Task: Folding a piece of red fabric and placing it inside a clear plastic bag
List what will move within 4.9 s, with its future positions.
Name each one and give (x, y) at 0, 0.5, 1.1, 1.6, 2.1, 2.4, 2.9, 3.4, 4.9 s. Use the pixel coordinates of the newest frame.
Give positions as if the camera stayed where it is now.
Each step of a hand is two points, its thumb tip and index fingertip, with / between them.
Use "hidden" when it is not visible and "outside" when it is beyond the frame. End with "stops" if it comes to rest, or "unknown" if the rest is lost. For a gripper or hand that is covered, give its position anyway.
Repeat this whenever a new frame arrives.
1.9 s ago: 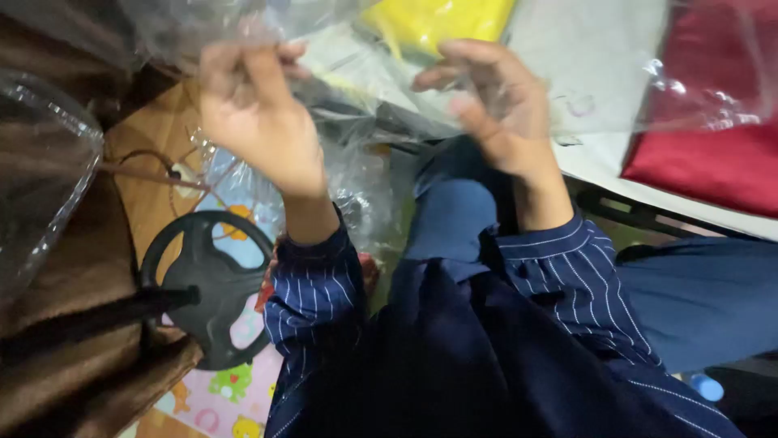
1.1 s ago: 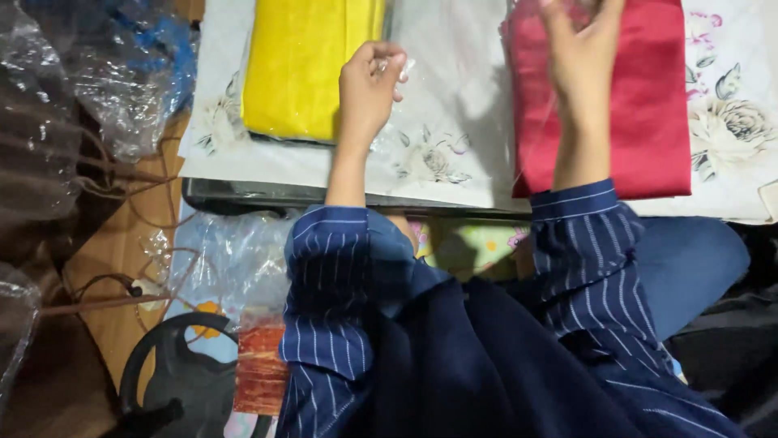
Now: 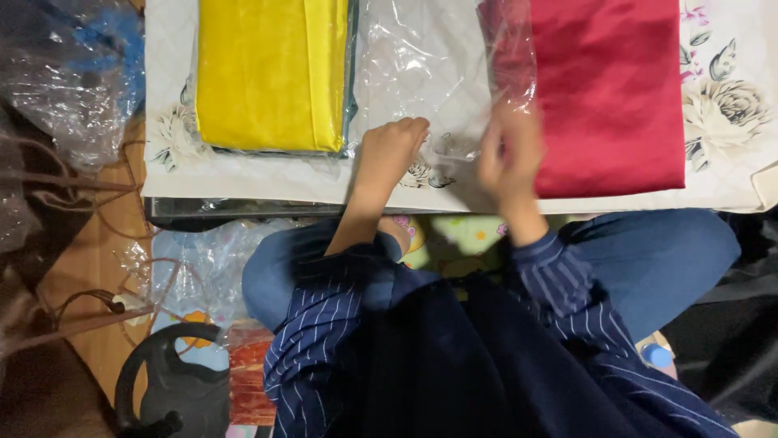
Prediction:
clear plastic bag: (444, 61) (459, 66) (450, 73) (455, 72) (454, 63) (463, 20) stops
red satin fabric: (593, 83) (593, 83) (593, 83) (593, 83) (593, 83) (593, 83) (593, 83) (620, 12) (636, 54)
left hand: (426, 129)/(422, 131) (438, 117)/(434, 119) (414, 92)/(408, 87) (422, 112)/(422, 90) (425, 148)/(423, 115) (502, 166)/(477, 87) (595, 153)/(607, 117) (609, 173)/(613, 99) (558, 100)/(534, 70)
right hand: (495, 121)/(490, 110) (445, 171)/(443, 149) (434, 192)/(437, 163) (447, 160)/(453, 123) (465, 189)/(454, 156) (587, 116)/(587, 85) (612, 90)/(634, 62) (633, 81)/(629, 95) (660, 109)/(655, 94)

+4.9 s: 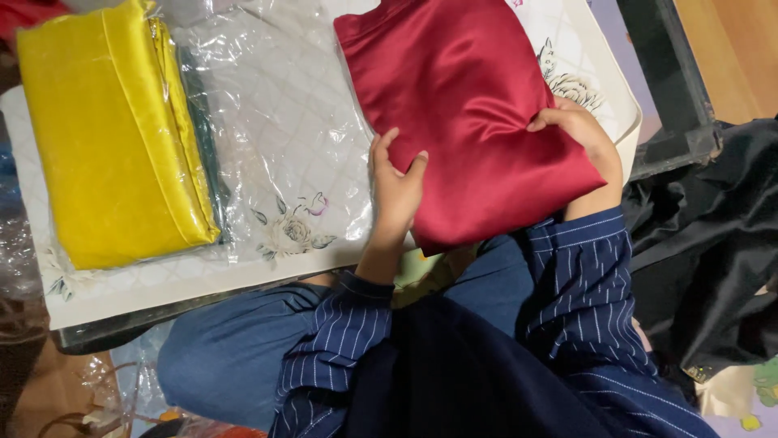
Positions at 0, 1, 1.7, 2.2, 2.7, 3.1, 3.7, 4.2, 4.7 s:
red satin fabric: (462, 119) (504, 90) (547, 63) (532, 87) (497, 79) (487, 79) (501, 86) (467, 133) (484, 119)
left hand: (426, 155)/(397, 131) (434, 103)/(423, 29) (470, 132)/(438, 110) (399, 121)/(401, 122) (440, 121)/(412, 117) (437, 125)/(406, 117) (374, 159)/(410, 123) (359, 133)/(396, 125) (395, 134)/(412, 129)
right hand: (542, 123)/(535, 109) (551, 116)/(536, 100) (555, 101)/(528, 83) (573, 106)/(552, 94) (522, 105)/(493, 113) (465, 157)/(474, 138) (497, 137)/(481, 111) (512, 152)/(512, 153) (542, 118)/(579, 65)

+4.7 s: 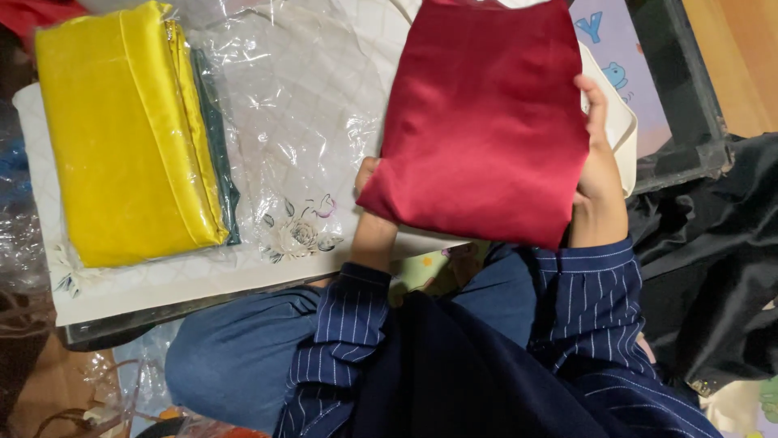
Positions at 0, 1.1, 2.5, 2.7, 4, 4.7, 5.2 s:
clear plastic bag: (295, 122) (295, 122) (295, 122) (295, 122) (295, 122) (293, 128) (316, 69)
red satin fabric: (484, 122) (494, 123) (484, 131) (481, 131) (464, 159) (496, 184) (470, 201)
left hand: (396, 137)/(414, 133) (441, 204)/(423, 137) (423, 118)/(432, 111) (419, 137)/(417, 129) (401, 207)/(384, 157) (373, 168)/(372, 164) (417, 74)/(411, 75)
right hand: (542, 124)/(578, 74) (553, 112)/(575, 80) (553, 126)/(547, 103) (561, 93)/(548, 80) (504, 107)/(505, 71) (492, 120)/(477, 88) (478, 137)/(460, 120)

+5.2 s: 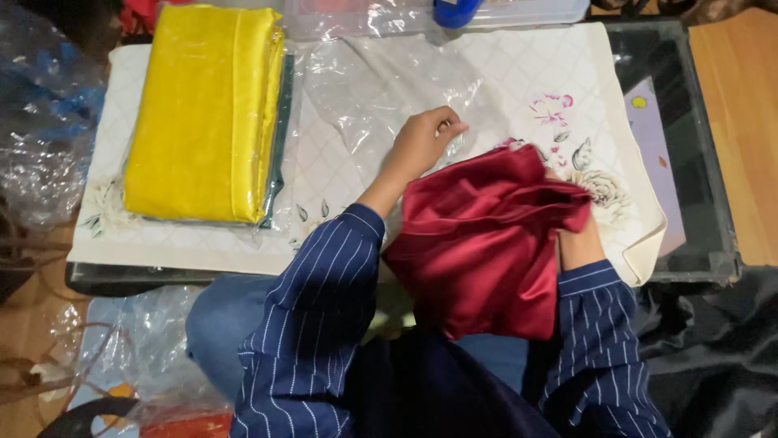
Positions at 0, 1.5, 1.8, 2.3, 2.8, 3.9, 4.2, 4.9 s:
red satin fabric: (486, 241) (460, 249) (461, 250) (460, 245) (452, 244) (445, 238) (443, 234) (439, 239)
left hand: (466, 129)/(459, 129) (481, 139)/(475, 140) (476, 140)/(469, 139) (462, 132)/(470, 122) (422, 149)/(434, 133) (422, 162)/(438, 149) (401, 163)/(405, 169) (390, 214)/(448, 185)
right hand: (505, 188)/(492, 173) (494, 202)/(475, 178) (488, 202)/(470, 177) (489, 203)/(472, 180) (499, 209)/(473, 185) (457, 188)/(468, 164) (458, 186)/(465, 165) (460, 185)/(485, 180)

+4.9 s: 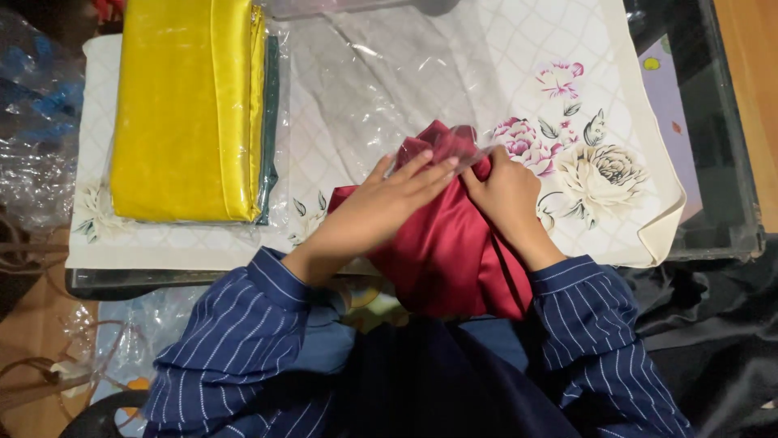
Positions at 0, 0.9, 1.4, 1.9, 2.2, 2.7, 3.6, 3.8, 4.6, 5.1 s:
clear plastic bag: (395, 85) (381, 91) (377, 96) (367, 97) (354, 96) (355, 94) (363, 89) (355, 88) (368, 90) (368, 94)
red satin fabric: (444, 231) (439, 230) (448, 233) (465, 227) (462, 229) (465, 229) (471, 221) (467, 227) (480, 219) (447, 215)
left hand: (391, 208)/(453, 175) (394, 192)/(383, 158) (342, 180)/(347, 166) (365, 179)/(376, 164) (357, 161)/(373, 154) (367, 168)/(372, 183) (355, 160)/(379, 122) (351, 160)/(378, 120) (408, 197)/(430, 166) (396, 182)/(401, 174)
right hand: (464, 171)/(490, 164) (458, 194)/(458, 186) (360, 265)/(384, 214) (392, 210)/(395, 199) (401, 230)/(400, 196) (414, 218)/(431, 177) (396, 202)/(401, 202) (405, 213)/(413, 206) (404, 213)/(407, 205) (485, 160)/(483, 151)

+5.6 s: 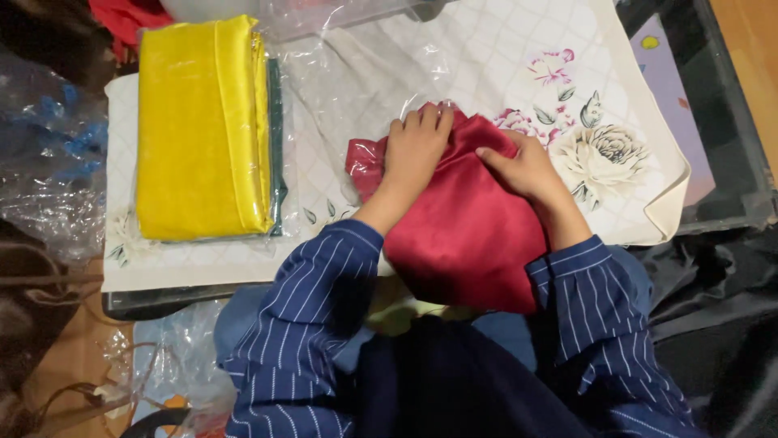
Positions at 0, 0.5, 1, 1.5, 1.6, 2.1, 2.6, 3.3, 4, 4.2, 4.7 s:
clear plastic bag: (371, 88) (383, 85) (383, 90) (388, 89) (392, 87) (388, 86) (391, 88) (387, 97) (381, 95) (370, 103) (366, 98)
red satin fabric: (452, 209) (454, 212) (451, 213) (445, 209) (443, 206) (445, 208) (448, 207) (448, 218) (442, 202) (425, 207) (428, 207)
left hand: (438, 115)/(444, 107) (479, 120)/(484, 119) (473, 126)/(484, 124) (466, 169)/(483, 146) (456, 149)/(472, 131) (449, 166)/(448, 143) (453, 154)/(448, 98) (427, 147)/(430, 133) (425, 184)/(421, 158) (371, 190)/(350, 162) (349, 195)/(336, 170)
right hand: (476, 158)/(482, 141) (480, 167)/(473, 132) (459, 172)/(457, 161) (456, 160)/(474, 152) (458, 156)/(477, 121) (460, 164)/(474, 137) (465, 159)/(476, 133) (463, 180)/(481, 165) (464, 152)/(484, 149) (463, 152)/(474, 152) (406, 215)/(406, 190)

